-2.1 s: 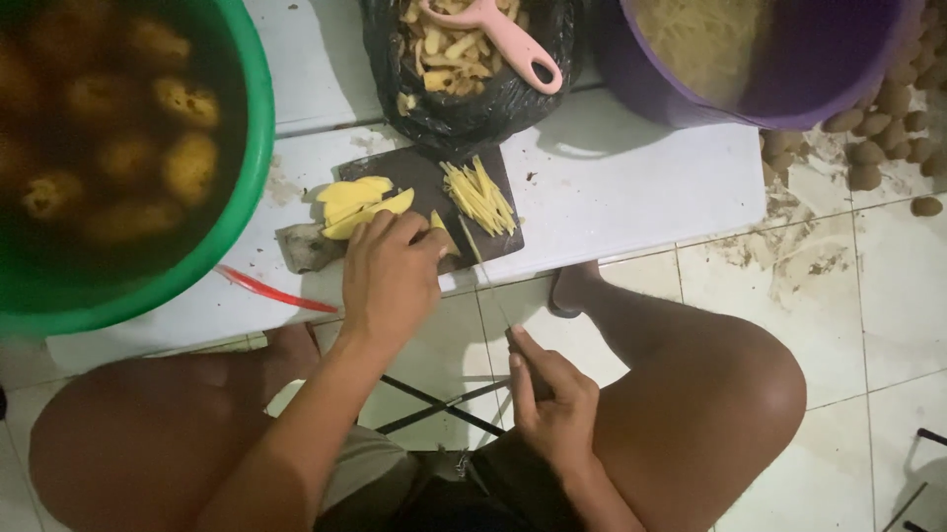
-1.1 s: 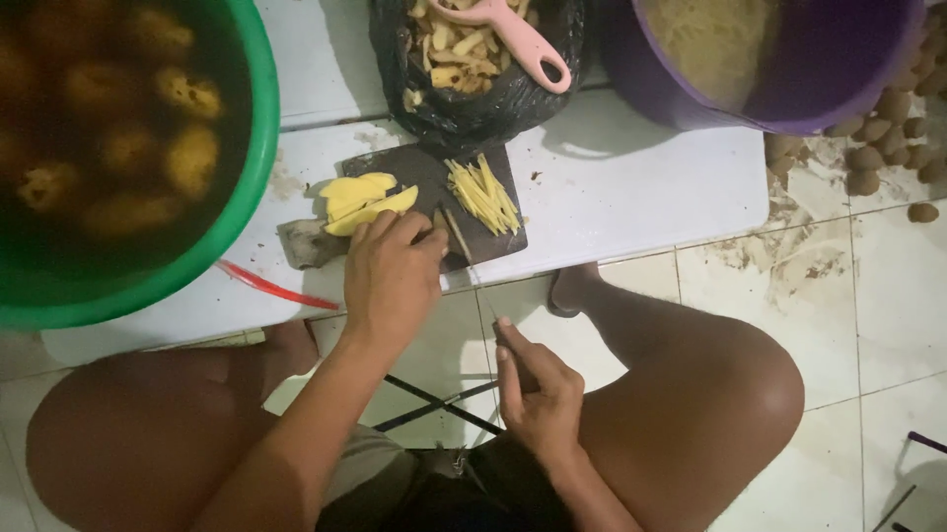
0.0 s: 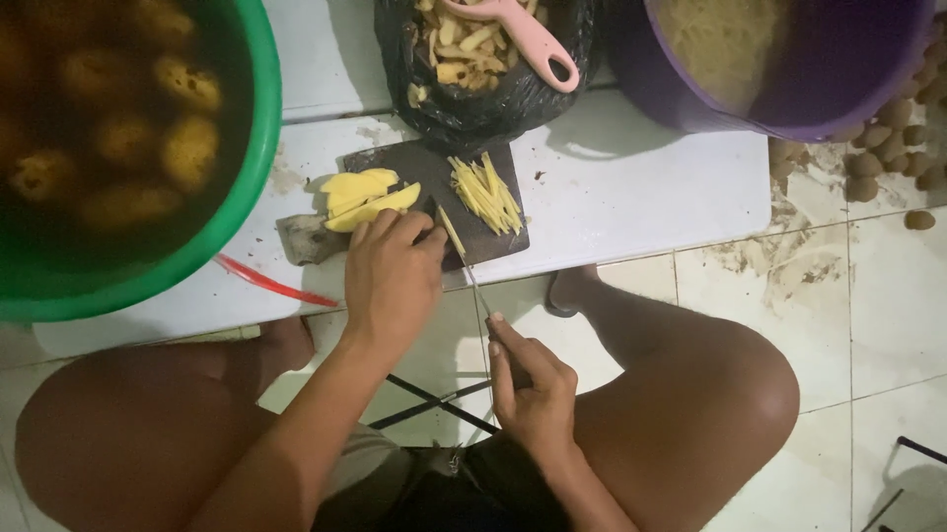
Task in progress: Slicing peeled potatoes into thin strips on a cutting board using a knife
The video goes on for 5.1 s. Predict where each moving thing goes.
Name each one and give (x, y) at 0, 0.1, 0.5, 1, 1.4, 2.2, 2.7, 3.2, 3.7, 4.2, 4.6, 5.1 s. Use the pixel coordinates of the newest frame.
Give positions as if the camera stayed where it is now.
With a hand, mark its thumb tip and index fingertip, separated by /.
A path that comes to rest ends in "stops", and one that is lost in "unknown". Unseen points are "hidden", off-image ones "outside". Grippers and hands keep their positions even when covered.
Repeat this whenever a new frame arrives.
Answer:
kitchen knife with dark handle: (479, 294) (479, 295) (493, 302) (484, 307) (480, 296) (483, 309) (479, 301) (486, 312) (477, 302) (500, 314) (481, 315) (479, 314)
thin potato strip: hidden hidden hidden (451, 237) (449, 224) (470, 230) stops
right hand: (498, 347)/(496, 318) (496, 349)/(495, 319) (510, 361)/(511, 329) (502, 363)/(502, 331) (500, 351)/(498, 320) (504, 365)/(500, 334) (498, 356)/(495, 325) (504, 367)/(502, 335) (495, 357)/(495, 328) (516, 367)/(518, 338) (500, 370)/(499, 339) (499, 368)/(499, 337)

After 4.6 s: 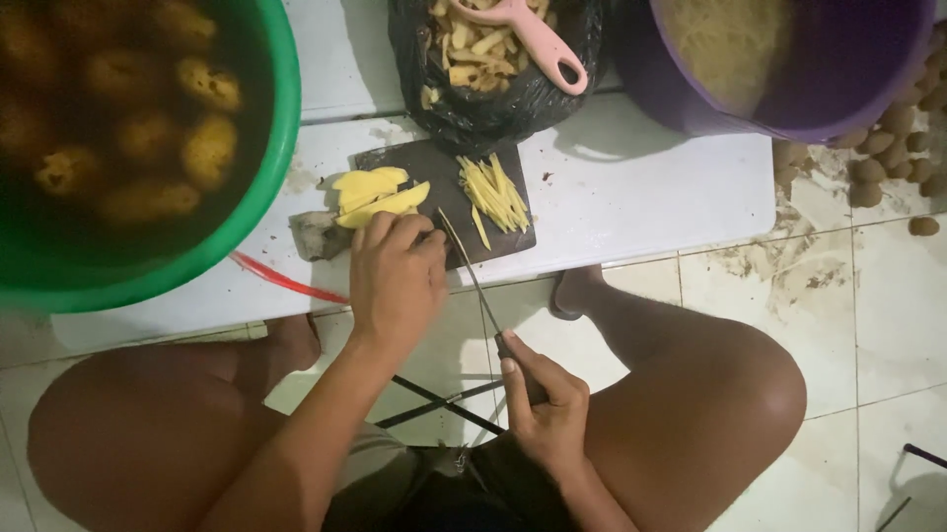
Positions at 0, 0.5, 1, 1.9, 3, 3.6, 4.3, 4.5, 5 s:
kitchen knife with dark handle: (490, 312) (489, 311) (489, 309) (507, 317) (529, 308) (536, 309) (538, 311) (545, 313) (528, 325)
pile of potato slices: (377, 197) (377, 197) (377, 197) (377, 197) (377, 197) (377, 197) (377, 197) (377, 197) (404, 208)
left hand: (431, 247)/(441, 244) (430, 249)/(442, 240) (433, 246)/(441, 241) (438, 247)/(446, 241) (456, 290)/(492, 219) (467, 304)/(498, 261) (467, 286)/(508, 217) (461, 271)/(501, 204) (431, 237)/(452, 171)
right hand: (509, 366)/(508, 335) (508, 364)/(508, 334) (506, 363)/(506, 330) (524, 372)/(526, 343) (544, 350)/(537, 338) (547, 354)/(539, 339) (547, 357)/(549, 337) (553, 361)/(556, 341) (545, 376)/(546, 342)

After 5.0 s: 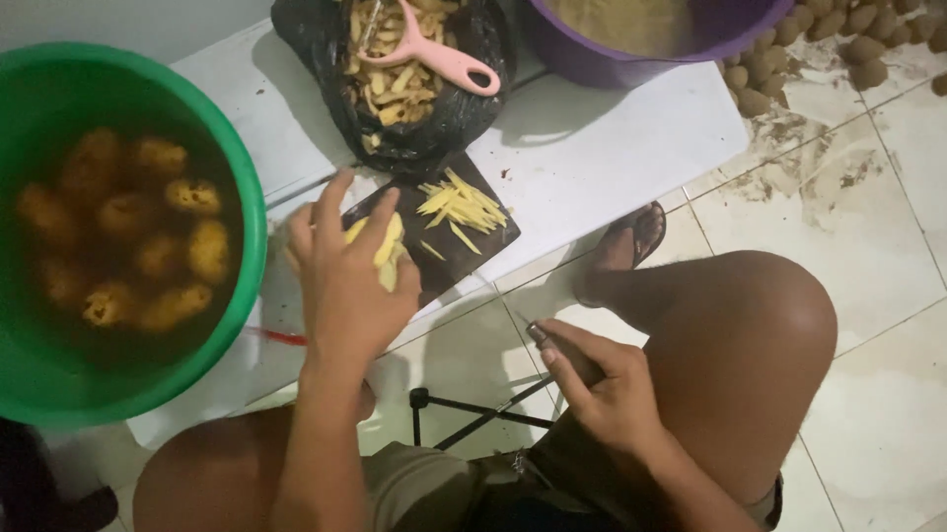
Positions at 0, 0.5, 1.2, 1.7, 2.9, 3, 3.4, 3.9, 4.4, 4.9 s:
kitchen knife with dark handle: (518, 313) (506, 305) (510, 304) (512, 303) (509, 301) (510, 301) (512, 304) (502, 310) (496, 308) (485, 312)
yellow potato slice: hidden (388, 238) (404, 237) (409, 244) (412, 245) (414, 246) (409, 250) (429, 257) stops
pile of potato slices: (379, 244) (383, 252) (388, 250) (388, 252) (354, 243) stops
left hand: (400, 262)/(399, 199) (382, 262)/(374, 233) (390, 258)/(397, 231) (391, 271)/(399, 237) (405, 267)/(401, 234) (410, 268)/(406, 236) (415, 264)/(404, 235) (420, 282)/(423, 260) (432, 281)/(428, 261) (424, 270)/(422, 257)
right hand: (547, 355)/(541, 324) (533, 343)/(531, 315) (534, 343)/(534, 317) (536, 340)/(535, 315) (534, 340)/(533, 315) (534, 341)/(534, 312) (537, 343)/(535, 315) (526, 348)/(525, 317) (522, 346)/(518, 318) (512, 353)/(509, 324)

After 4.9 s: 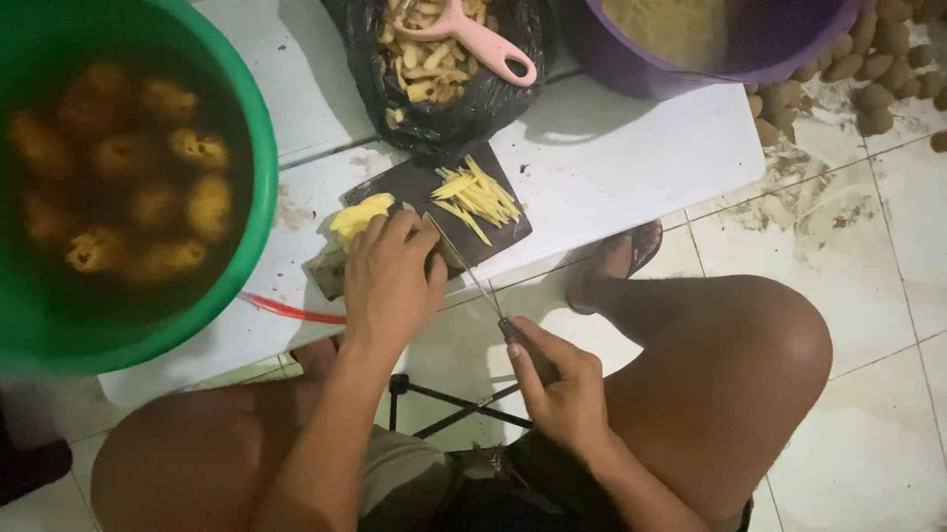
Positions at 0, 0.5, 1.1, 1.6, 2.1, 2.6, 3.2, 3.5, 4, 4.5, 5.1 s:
right hand: (514, 350)/(513, 321) (509, 349)/(508, 319) (508, 347)/(506, 316) (501, 339)/(499, 310) (501, 344)/(501, 314) (501, 348)/(499, 318) (503, 347)/(499, 315) (503, 343)/(498, 312) (501, 336)/(499, 310) (503, 339)/(500, 309) (510, 330)/(508, 302)

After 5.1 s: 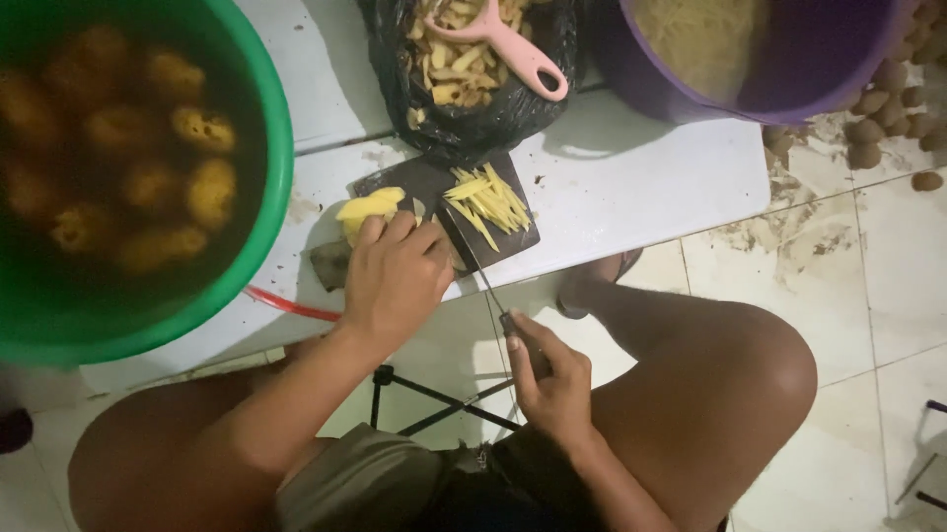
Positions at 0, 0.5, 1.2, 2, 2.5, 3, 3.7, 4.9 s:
left hand: (438, 244)/(431, 261) (444, 249)/(442, 244) (418, 246)/(432, 259) (434, 257)/(440, 250) (422, 251)/(433, 253) (418, 249)/(431, 258) (429, 245)/(433, 254) (422, 249)/(434, 250)
right hand: (515, 344)/(514, 315) (513, 317)/(516, 310) (485, 341)/(501, 328) (485, 333)/(502, 330) (508, 341)/(525, 341) (493, 348)/(509, 340) stops

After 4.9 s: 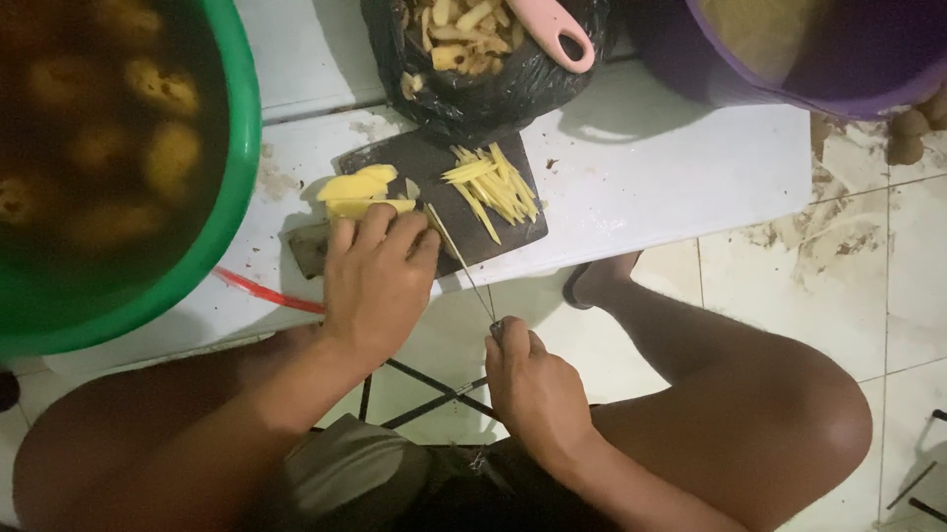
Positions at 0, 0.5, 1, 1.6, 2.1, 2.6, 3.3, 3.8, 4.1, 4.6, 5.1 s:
kitchen knife with dark handle: (484, 303) (485, 305) (482, 302) (487, 302) (488, 304) (486, 301) (495, 299) (493, 294) (511, 301) (497, 303) (497, 301)
left hand: (414, 239)/(427, 241) (425, 239)/(424, 245) (424, 239)/(425, 245) (430, 238)/(428, 244) (427, 242)/(429, 243) (426, 240)/(427, 245) (433, 229)/(431, 235) stops
right hand: (490, 349)/(510, 344) (492, 350)/(509, 338) (486, 349)/(507, 346) (492, 343)/(510, 348) (491, 346)/(510, 345) (490, 342)/(508, 347) (500, 341)/(514, 337) (528, 355)/(514, 359) (515, 344)/(529, 345) (503, 344)/(517, 342) (501, 340)/(517, 343)

